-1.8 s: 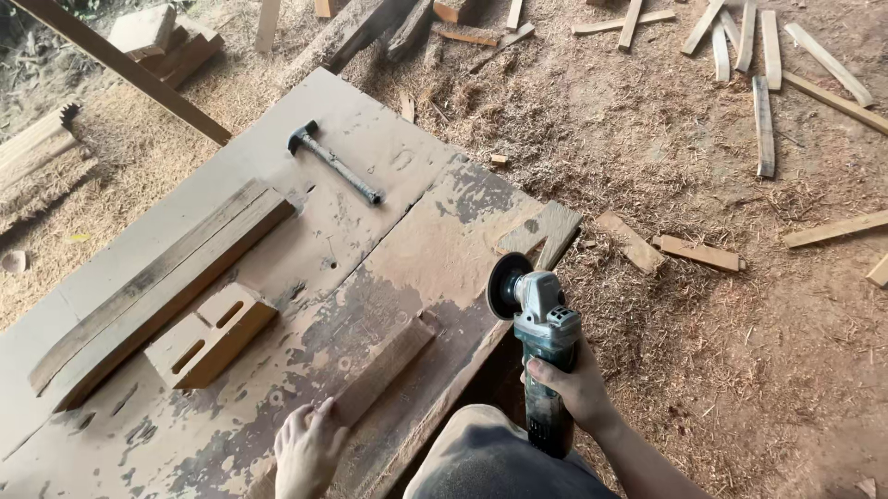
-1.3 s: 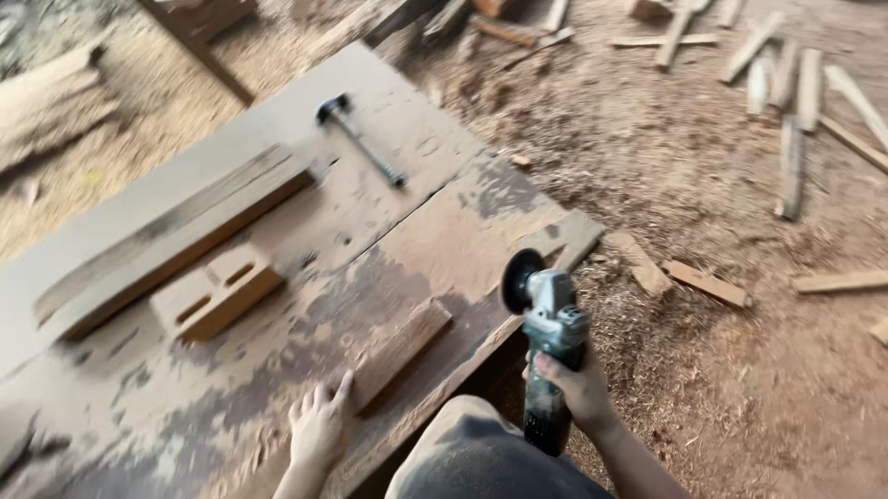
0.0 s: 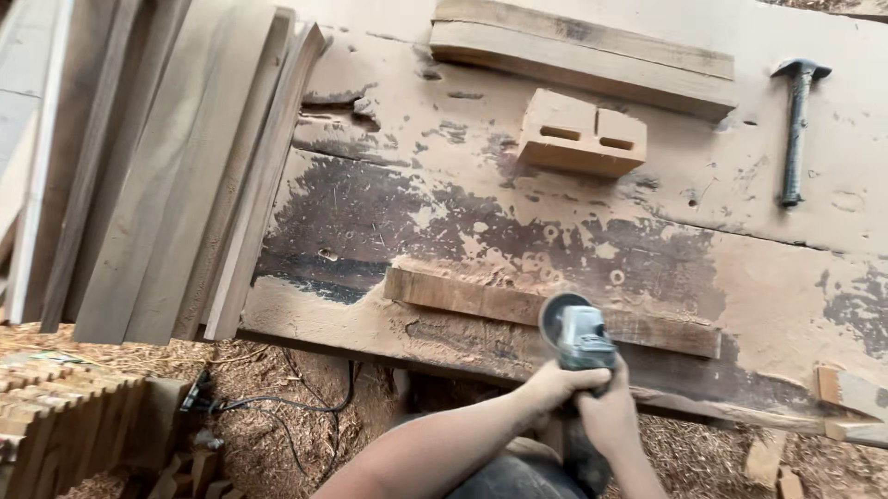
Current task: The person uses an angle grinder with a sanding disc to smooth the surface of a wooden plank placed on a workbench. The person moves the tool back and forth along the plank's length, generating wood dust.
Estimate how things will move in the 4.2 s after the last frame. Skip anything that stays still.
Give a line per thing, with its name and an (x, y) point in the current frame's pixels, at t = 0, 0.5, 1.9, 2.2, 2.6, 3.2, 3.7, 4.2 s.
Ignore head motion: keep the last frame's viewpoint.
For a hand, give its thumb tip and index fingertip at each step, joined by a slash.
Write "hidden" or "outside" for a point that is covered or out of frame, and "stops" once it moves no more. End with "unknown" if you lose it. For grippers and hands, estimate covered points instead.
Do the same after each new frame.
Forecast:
angle grinder with sanding disc: (586, 355) (425, 310) (520, 345) (570, 357) (574, 350) (430, 310) (464, 316) (542, 335)
left hand: (603, 374)/(602, 369) (437, 329)/(440, 309) (530, 366)/(539, 364) (581, 383)/(587, 384) (587, 376)/(588, 371) (443, 326)/(450, 322) (476, 335)/(484, 334) (552, 355)/(556, 355)
right hand: (581, 384)/(610, 348) (420, 341)/(441, 293) (512, 384)/(547, 324) (566, 399)/(602, 346) (571, 387)/(588, 352) (425, 341)/(449, 288) (459, 352)/(487, 292) (534, 370)/(571, 313)

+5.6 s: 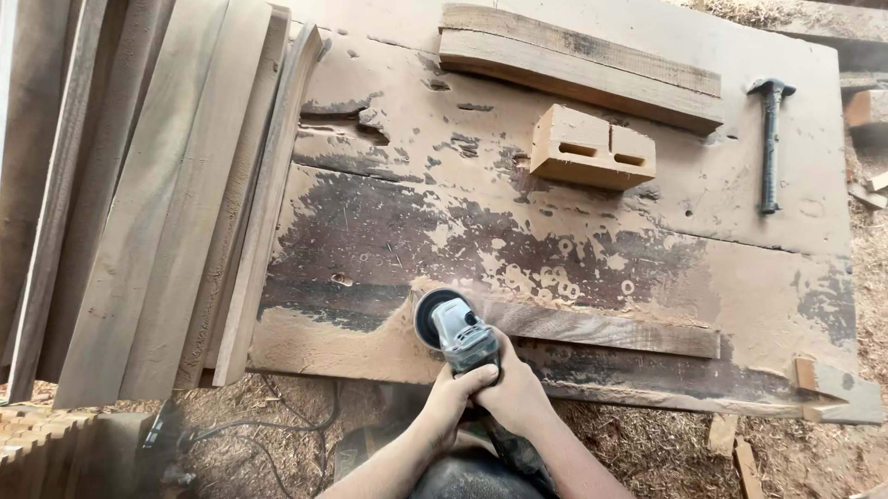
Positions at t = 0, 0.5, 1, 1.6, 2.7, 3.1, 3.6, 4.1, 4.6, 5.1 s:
angle grinder with sanding disc: (469, 348) (468, 351) (490, 354) (551, 368) (446, 342) (480, 347) (505, 349) (560, 354) (642, 380) (568, 364)
left hand: (490, 372)/(487, 358) (488, 372)/(484, 359) (508, 378)/(509, 365) (565, 392)/(563, 384) (471, 366)/(463, 346) (497, 368)/(494, 360) (522, 371)/(517, 364) (573, 378)/(567, 374) (662, 406)/(654, 403) (586, 397)/(583, 381)
right hand: (473, 387)/(489, 328) (472, 391)/(487, 323) (497, 396)/(512, 327) (553, 410)/(578, 343) (450, 380)/(463, 324) (486, 386)/(496, 325) (513, 391)/(529, 327) (563, 394)/(586, 333) (641, 422)/(666, 377) (564, 404)/(581, 364)

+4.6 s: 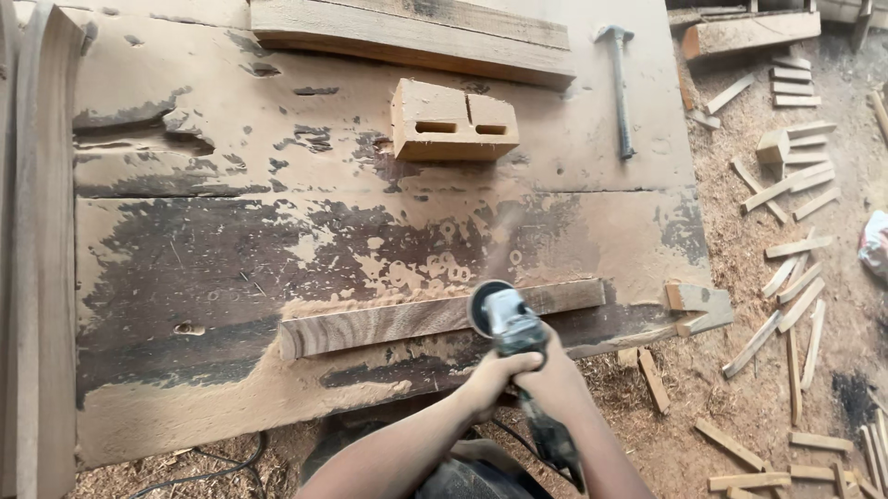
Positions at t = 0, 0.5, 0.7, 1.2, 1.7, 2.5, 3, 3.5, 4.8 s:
angle grinder with sanding disc: (518, 335) (446, 343) (376, 352) (311, 378) (380, 368) (470, 348) (535, 336) (319, 353) (402, 356)
left hand: (535, 358)/(533, 353) (465, 374)/(464, 355) (394, 383)/(396, 359) (336, 400)/(335, 377) (399, 390)/(403, 374) (484, 370)/(484, 358) (548, 359)/(543, 359) (349, 378)/(343, 353) (423, 375)/(425, 358)
right hand: (522, 377)/(539, 324) (452, 383)/(461, 337) (379, 395)/(391, 337) (319, 427)/(325, 351) (387, 419)/(396, 341) (472, 391)/(492, 323) (529, 371)/(538, 336) (330, 395)/(334, 334) (407, 404)/(419, 327)

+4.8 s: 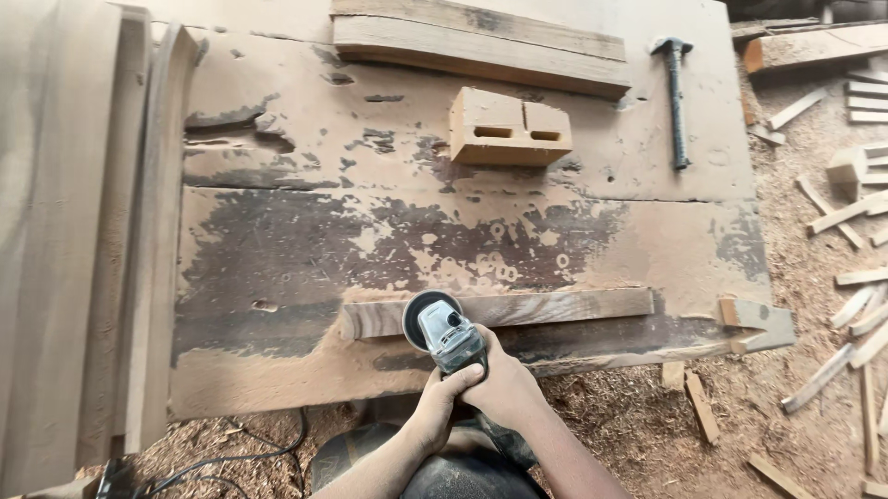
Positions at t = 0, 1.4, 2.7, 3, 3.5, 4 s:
angle grinder with sanding disc: (457, 348) (399, 351) (451, 359) (506, 358) (563, 354) (364, 340)
left hand: (476, 367)/(475, 355) (418, 374)/(419, 357) (469, 379)/(472, 367) (521, 381)/(523, 371) (579, 379)/(573, 377) (388, 363)/(380, 343)
right hand: (461, 390)/(475, 322) (403, 392)/(416, 328) (455, 403)/(469, 334) (507, 404)/(525, 336) (559, 386)/(566, 351) (366, 380)/(375, 321)

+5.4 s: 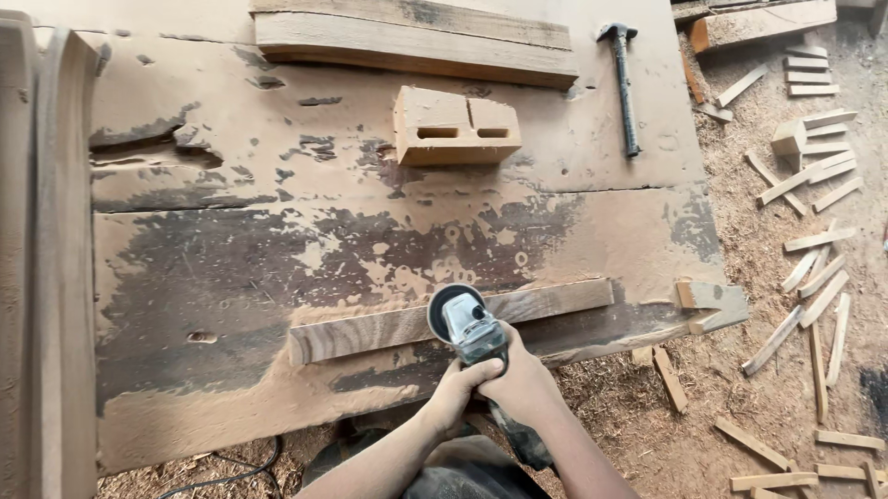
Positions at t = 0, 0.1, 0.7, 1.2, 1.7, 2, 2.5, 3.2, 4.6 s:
angle grinder with sanding disc: (479, 341) (501, 340) (500, 339) (321, 386) (369, 377) (394, 376) (537, 349) (567, 374) (641, 421)
narrow wooden plank with wavy grain: (429, 322) (429, 322) (429, 322) (429, 322) (429, 322) (429, 322) (429, 322) (460, 325) (422, 302)
left hand: (494, 363)/(493, 357) (516, 360)/(518, 355) (518, 366)/(513, 359) (345, 401)/(343, 377) (391, 398)/(394, 383) (413, 398)/(417, 379) (347, 358)/(329, 343) (294, 367)/(282, 356) (254, 330)/(242, 310)
right hand: (480, 384)/(499, 319) (500, 381)/(521, 320) (507, 375)/(510, 336) (330, 427)/(331, 360) (375, 426)/(383, 349) (403, 425)/(411, 349) (513, 364)/(536, 349) (546, 391)/(567, 356) (642, 434)/(638, 401)

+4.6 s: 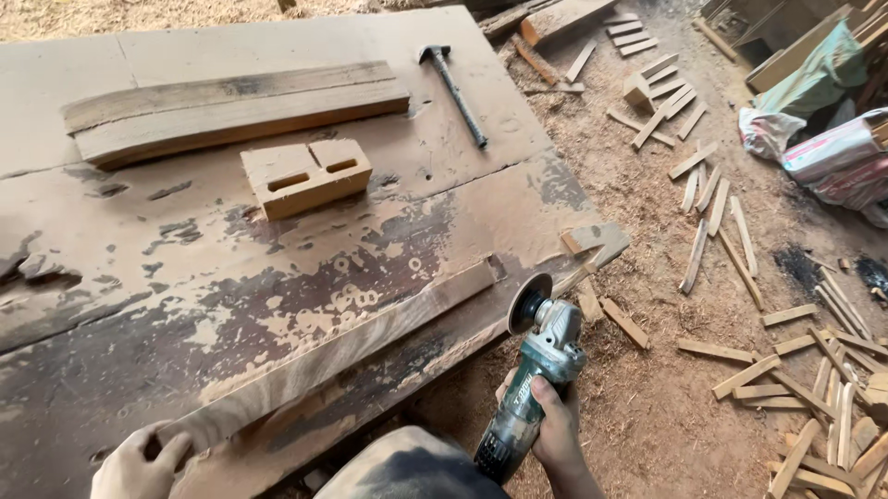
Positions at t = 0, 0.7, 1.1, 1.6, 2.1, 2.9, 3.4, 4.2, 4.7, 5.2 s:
angle grinder with sanding disc: (538, 371) (542, 387) (447, 379) (246, 440) (261, 438) (265, 458) (252, 473) (226, 479) (284, 464) (320, 441)
narrow wooden plank with wavy grain: (347, 351) (364, 337) (338, 360) (331, 360) stops
left hand: (183, 439)/(168, 426) (223, 413)/(213, 417) (179, 452)/(156, 451) (267, 447)/(274, 431) (286, 444)/(296, 435) (288, 469)/(293, 450) (282, 482)/(277, 461) (252, 490)/(248, 469) (309, 481)/(308, 460) (333, 458)/(335, 438)
right hand: (539, 380)/(535, 356) (540, 392)/(527, 371) (434, 406)/(439, 369) (246, 475)/(258, 402) (255, 478)/(263, 400) (257, 493)/(274, 426) outside/(255, 431) outside/(236, 442) (288, 498)/(298, 425) (309, 468)/(333, 408)

